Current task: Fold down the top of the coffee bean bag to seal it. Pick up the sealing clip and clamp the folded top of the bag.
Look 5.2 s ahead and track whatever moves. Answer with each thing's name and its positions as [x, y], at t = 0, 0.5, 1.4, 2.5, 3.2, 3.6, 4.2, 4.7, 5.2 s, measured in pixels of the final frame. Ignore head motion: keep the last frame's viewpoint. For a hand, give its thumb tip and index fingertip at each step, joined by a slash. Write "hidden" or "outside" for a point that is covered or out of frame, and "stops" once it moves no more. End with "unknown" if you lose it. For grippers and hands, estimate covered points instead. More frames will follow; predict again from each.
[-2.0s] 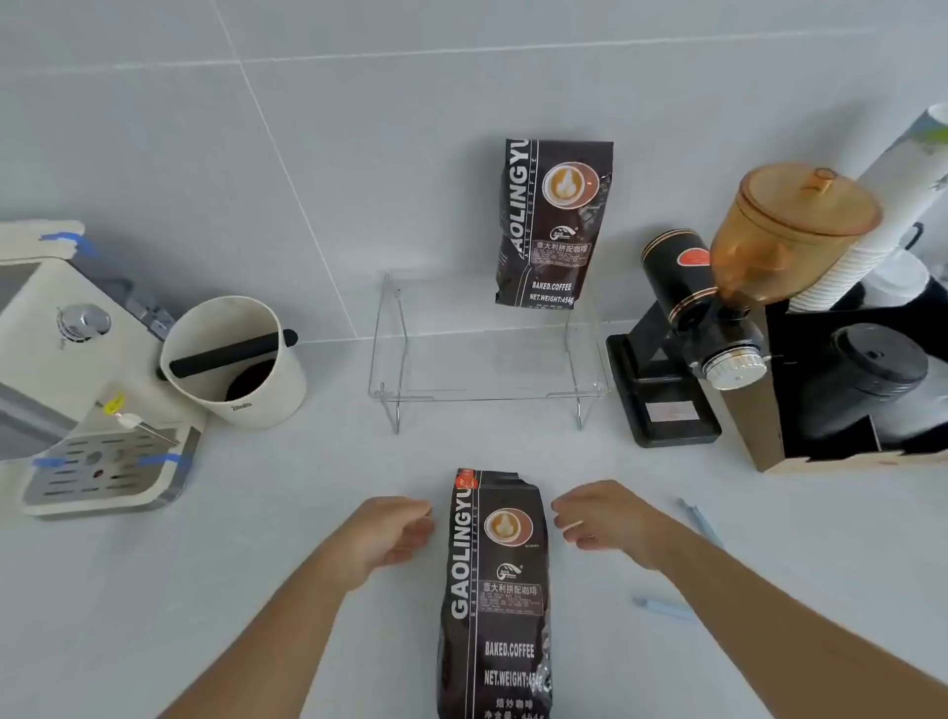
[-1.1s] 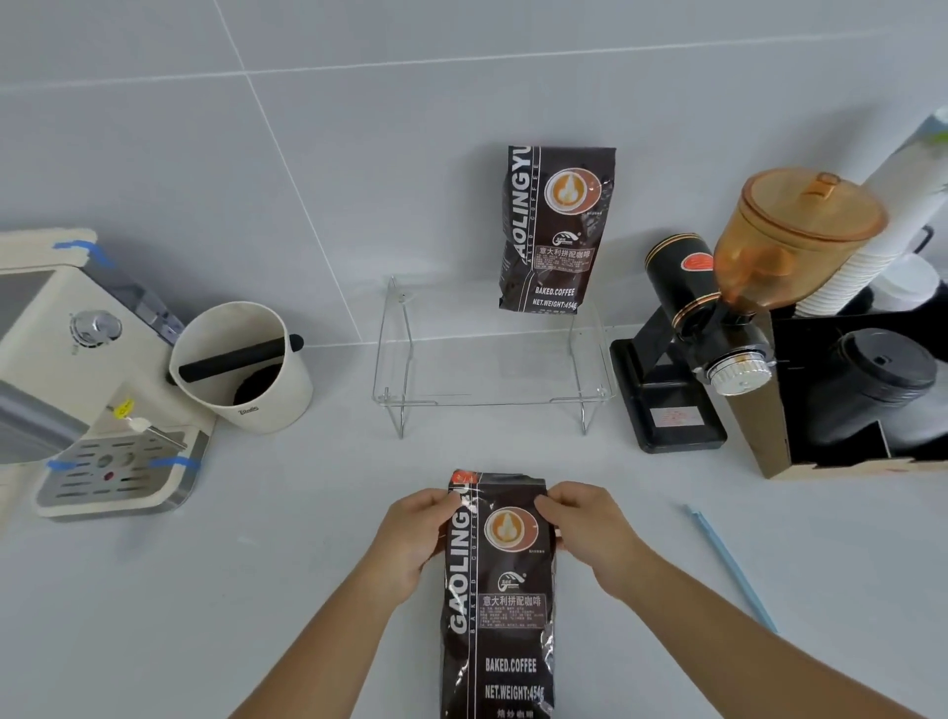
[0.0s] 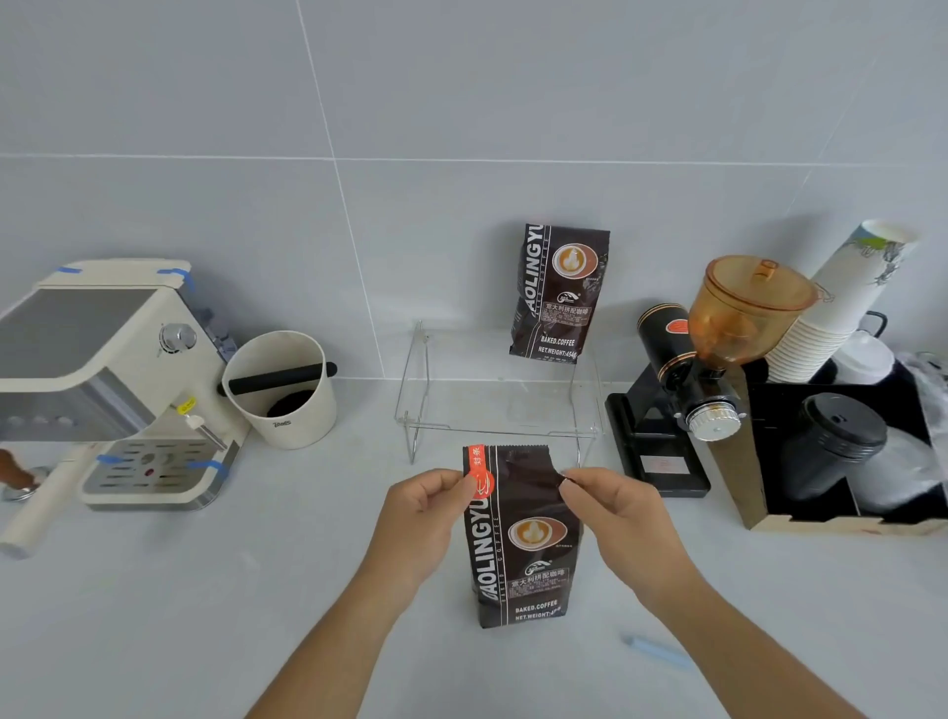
dark brown coffee bean bag: [521, 543] [520, 546] [523, 556] [526, 571] [548, 575] stops
light blue sealing clip: [659, 651] [659, 651] [659, 651] [659, 651] [659, 651] [659, 651] [757, 595] [770, 530] [596, 512]
left hand: [474, 480]/[485, 490] [471, 468]/[479, 495] [483, 495]/[485, 503] [486, 525]/[492, 527] [492, 523]/[505, 521] [490, 522]/[503, 518] [486, 521]/[501, 516] [485, 511]/[504, 506] [482, 518]/[500, 505]
right hand: [562, 487]/[550, 482] [545, 472]/[547, 465] [540, 489]/[544, 503] [546, 531]/[537, 527] [651, 538]/[646, 530] [739, 642]/[737, 628] [749, 633]/[734, 642] [721, 547]/[710, 553] [609, 506]/[600, 497]

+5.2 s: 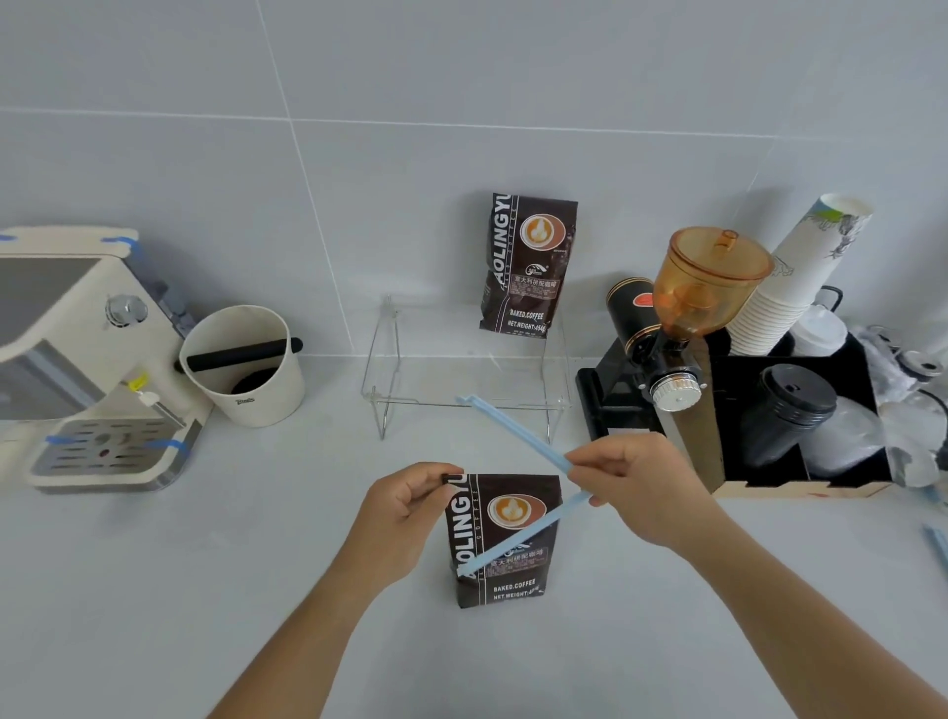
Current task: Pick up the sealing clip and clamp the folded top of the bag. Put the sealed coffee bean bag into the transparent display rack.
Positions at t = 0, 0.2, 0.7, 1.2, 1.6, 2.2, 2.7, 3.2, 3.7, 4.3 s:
light blue sealing clip: [536, 464] [519, 466] [492, 479] [495, 477] [485, 471] [477, 480] [478, 494] [478, 502] [483, 485] [485, 471]
left hand: [446, 489]/[464, 474] [443, 491]/[459, 478] [441, 492]/[455, 479] [444, 488]/[456, 479] [438, 478]/[452, 466] [441, 494]/[447, 460] [437, 502]/[442, 482] [435, 504]/[443, 495] [441, 506]/[443, 478] [467, 577]/[461, 529]
right hand: [571, 473]/[561, 464] [558, 469]/[548, 463] [555, 473]/[541, 470] [547, 499]/[541, 476] [544, 495]/[540, 473] [548, 493]/[543, 482] [544, 497]/[537, 473] [543, 507]/[538, 484] [539, 542]/[532, 486] [535, 576]/[533, 511]

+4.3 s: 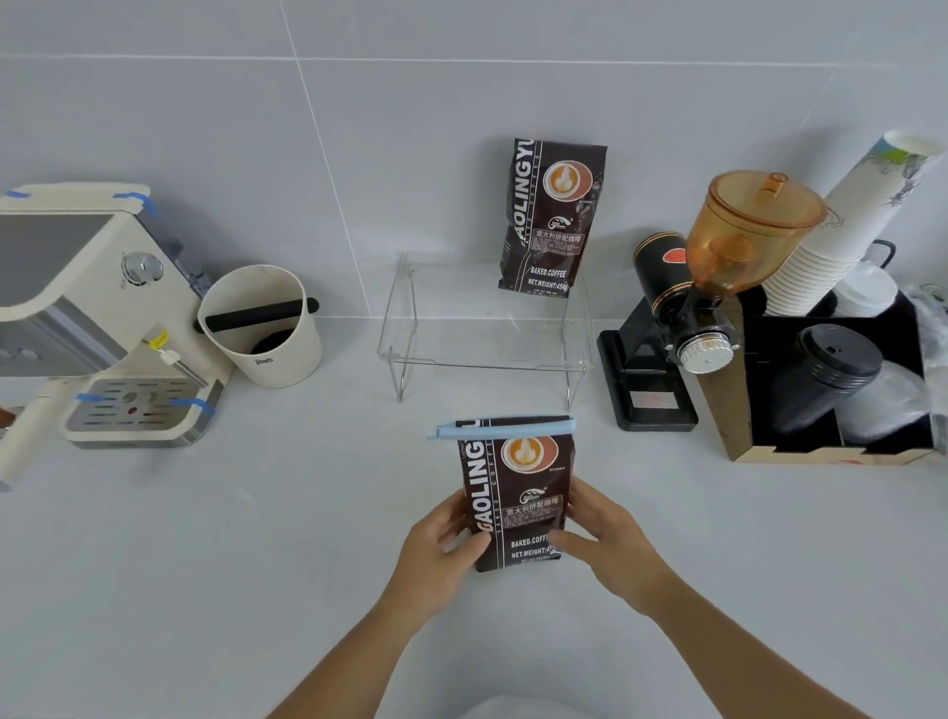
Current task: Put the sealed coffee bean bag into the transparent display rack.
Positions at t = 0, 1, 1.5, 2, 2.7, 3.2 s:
dark brown coffee bean bag: [517, 495] [466, 326] [435, 214] [440, 221] stops
light blue sealing clip: [505, 430] [445, 224] [411, 111] [426, 147] [436, 152] [434, 150]
left hand: [485, 535]/[479, 489] [427, 371]/[432, 334] [405, 249]/[409, 217] [425, 253]/[419, 224] [429, 252]/[420, 217] [430, 245]/[417, 229]
right hand: [554, 536]/[552, 473] [505, 359]/[496, 317] [470, 249]/[464, 198] [465, 259]/[473, 217] [468, 256]/[475, 216] [471, 247]/[464, 228]

